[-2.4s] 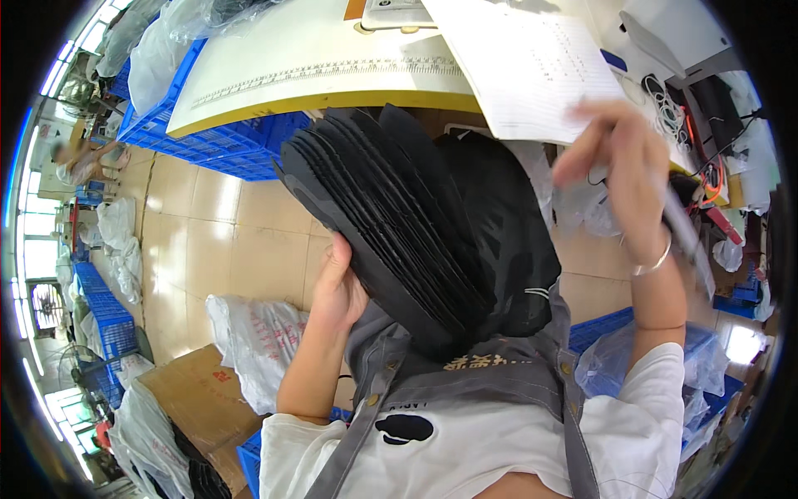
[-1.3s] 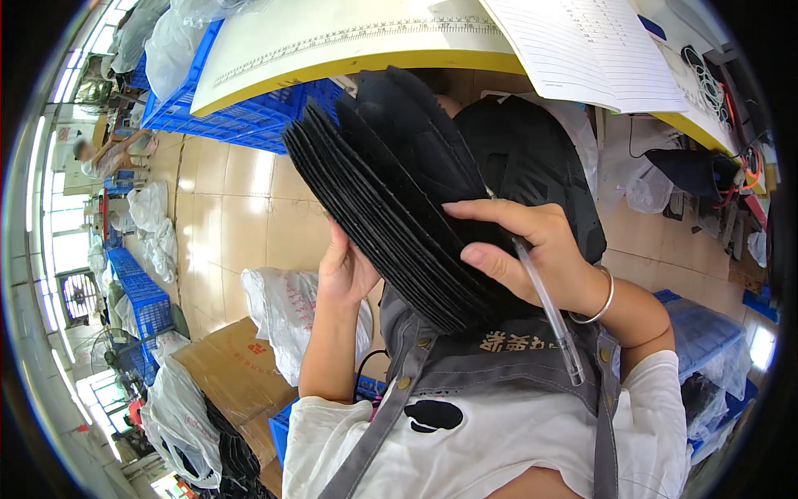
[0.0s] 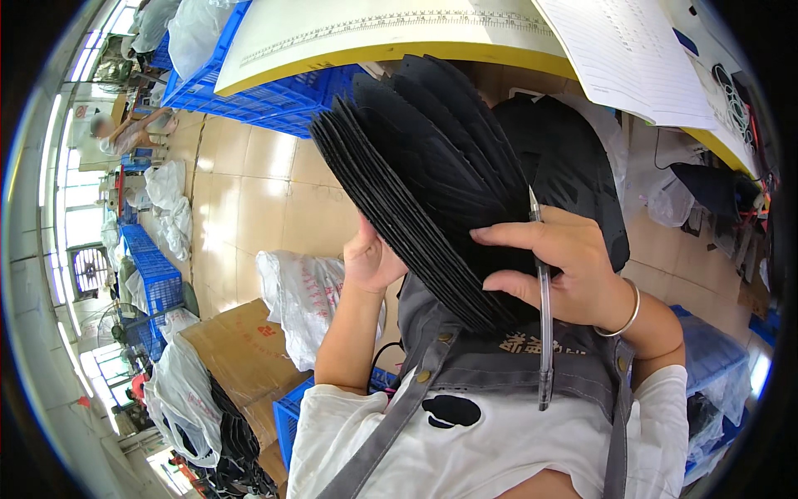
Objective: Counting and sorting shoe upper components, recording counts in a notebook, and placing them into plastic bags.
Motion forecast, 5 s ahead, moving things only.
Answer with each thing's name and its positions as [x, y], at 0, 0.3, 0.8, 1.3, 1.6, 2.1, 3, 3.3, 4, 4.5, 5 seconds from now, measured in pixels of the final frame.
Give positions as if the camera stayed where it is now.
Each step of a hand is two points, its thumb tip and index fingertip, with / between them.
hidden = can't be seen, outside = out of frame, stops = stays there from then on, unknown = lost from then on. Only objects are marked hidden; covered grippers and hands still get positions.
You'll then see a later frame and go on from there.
clear ballpoint pen: [542, 299] [535, 299] [542, 294] [532, 300] [532, 295] [526, 300] [520, 299] [518, 301] [516, 309] [522, 302] [510, 312]
right hand: [494, 279]/[492, 235] [494, 274]/[486, 233] [504, 264]/[494, 218] [486, 298]/[490, 227] [485, 297]/[490, 232] [499, 274]/[482, 249] [483, 305]/[486, 245] [500, 277]/[479, 250] [486, 295]/[485, 262] [500, 277]/[480, 251] [505, 272]/[499, 266]

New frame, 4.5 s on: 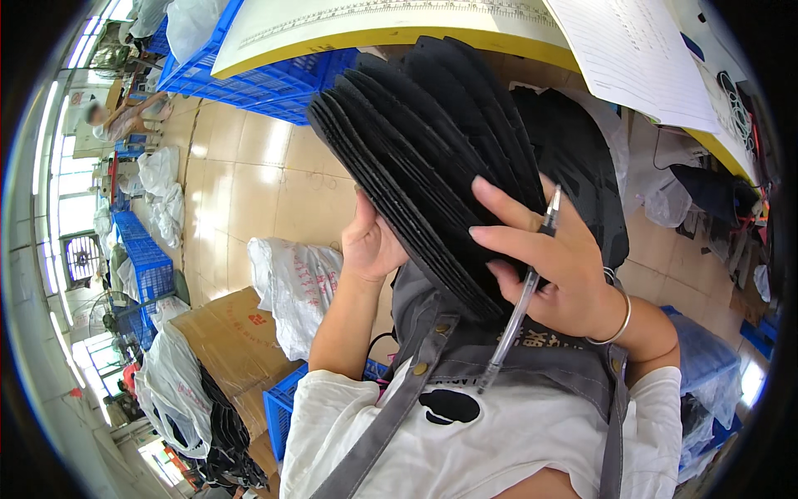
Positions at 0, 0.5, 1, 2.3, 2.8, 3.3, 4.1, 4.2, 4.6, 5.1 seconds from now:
stack of black shoe uppers: [428, 175] [427, 177] [430, 178] [443, 165] [446, 172] [424, 191] [414, 200] [413, 200] [420, 193] [416, 189]
clear ballpoint pen: [525, 293] [512, 304] [516, 301] [539, 294] [759, 173] [594, 262] [545, 263] [545, 281] [539, 241] [535, 251]
left hand: [343, 197]/[397, 167] [342, 194]/[392, 165] [344, 192]/[393, 162] [347, 186]/[401, 157] [345, 195]/[394, 166] [347, 200]/[382, 175] [338, 204]/[377, 190] [341, 203]/[381, 189] [350, 203]/[386, 189] [361, 198]/[385, 176]
right hand: [503, 268]/[485, 239] [508, 263]/[503, 256] [486, 289]/[498, 258] [516, 266]/[517, 249] [707, 90]/[685, 68] [544, 241]/[552, 194] [508, 231]/[504, 201] [502, 251]/[497, 221] [504, 237]/[501, 168] [491, 269]/[478, 237]

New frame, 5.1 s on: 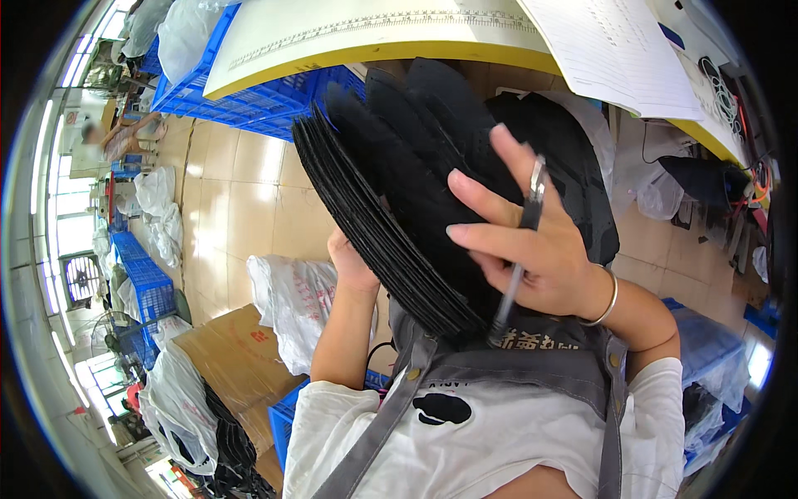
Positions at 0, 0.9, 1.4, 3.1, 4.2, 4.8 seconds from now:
clear ballpoint pen: [520, 252] [516, 265] [501, 280] [502, 263] [496, 276] [484, 283]
right hand: [479, 272]/[463, 241] [479, 275]/[464, 252] [478, 276]/[457, 272] [480, 260]/[459, 256] [464, 283]/[454, 261] [462, 280]/[451, 270]

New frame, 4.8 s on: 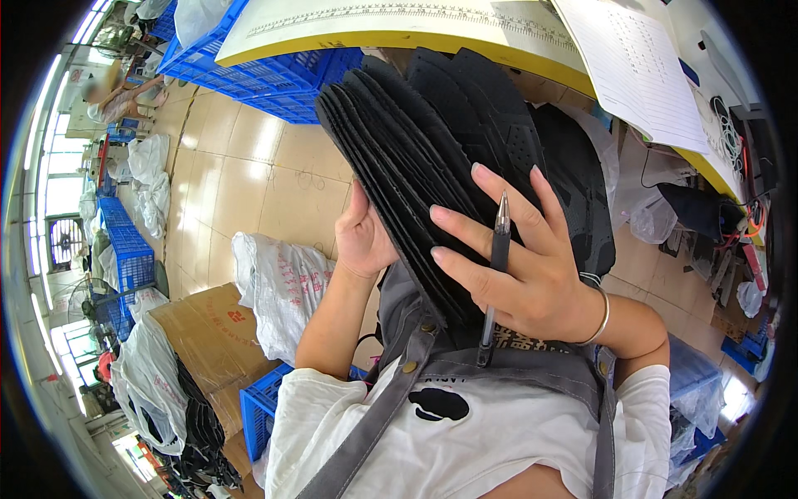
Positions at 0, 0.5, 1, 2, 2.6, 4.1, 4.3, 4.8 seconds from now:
stack of black shoe uppers: [424, 181] [424, 179] [430, 168] [458, 169] [489, 161] [507, 171] [506, 174] [469, 174]
clear ballpoint pen: [495, 278] [494, 279] [513, 275] [700, 62] [704, 81] [694, 69] [714, 94] [655, 208]
right hand: [473, 274]/[463, 262] [467, 284]/[451, 256] [488, 270]/[484, 248] [661, 38]/[671, 69] [664, 50]/[669, 81] [653, 49]/[665, 80] [673, 51]/[677, 79] [644, 217]/[641, 213]

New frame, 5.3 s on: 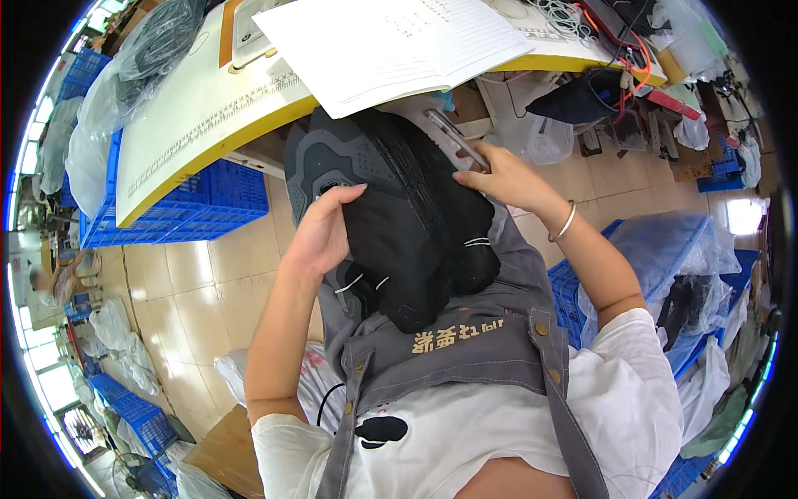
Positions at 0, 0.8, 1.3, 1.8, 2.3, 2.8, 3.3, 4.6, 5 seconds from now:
stack of black shoe uppers: [374, 206] [354, 220] [371, 219] [286, 281] [272, 297] [363, 205] [353, 172] stops
stack of black shoe uppers: [459, 212] [424, 245] [452, 223] [407, 207] [357, 223] [622, 103] [361, 259] [323, 218] [288, 259]
clear ballpoint pen: [458, 140] [393, 178] [457, 162] [442, 160] [462, 225] [478, 208] [495, 189] [383, 135] [322, 214]
left hand: [352, 186]/[376, 185] [317, 180]/[358, 175] [333, 181]/[366, 177] [228, 280]/[283, 221] [225, 299]/[244, 249] [378, 185]/[383, 177] [265, 269]/[294, 242] [278, 307]/[340, 216] [240, 311]/[283, 224]
right hand: [459, 177]/[471, 167] [404, 233]/[420, 192] [457, 204]/[469, 165] [444, 216]/[453, 170] [450, 261]/[416, 173] unknown

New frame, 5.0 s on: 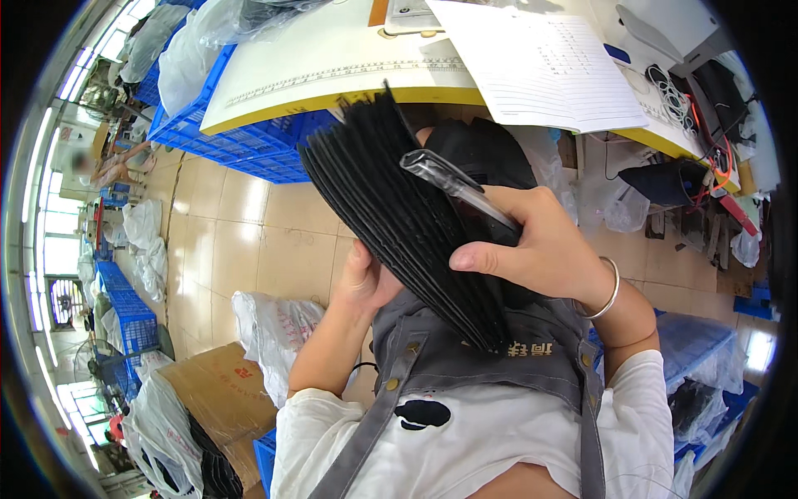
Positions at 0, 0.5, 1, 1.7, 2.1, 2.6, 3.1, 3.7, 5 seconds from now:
stack of black shoe uppers: [405, 218] [383, 227] [399, 222] [401, 212] [402, 215] [400, 210] stops
clear ballpoint pen: [461, 191] [477, 252] [536, 251] [477, 235] [480, 244] [459, 269] [486, 252] [476, 259] [461, 236]
left hand: [343, 247]/[399, 188] [275, 269]/[377, 181] [275, 270]/[375, 178] [316, 259]/[366, 197] [285, 260]/[350, 198] unknown
right hand: [458, 267]/[464, 210] [456, 295]/[478, 166] [503, 244]/[485, 194] [493, 260]/[481, 182] [504, 256]/[482, 197] [481, 270]/[471, 226] [483, 267]/[478, 230] [493, 262]/[472, 229] [484, 262]/[465, 215]

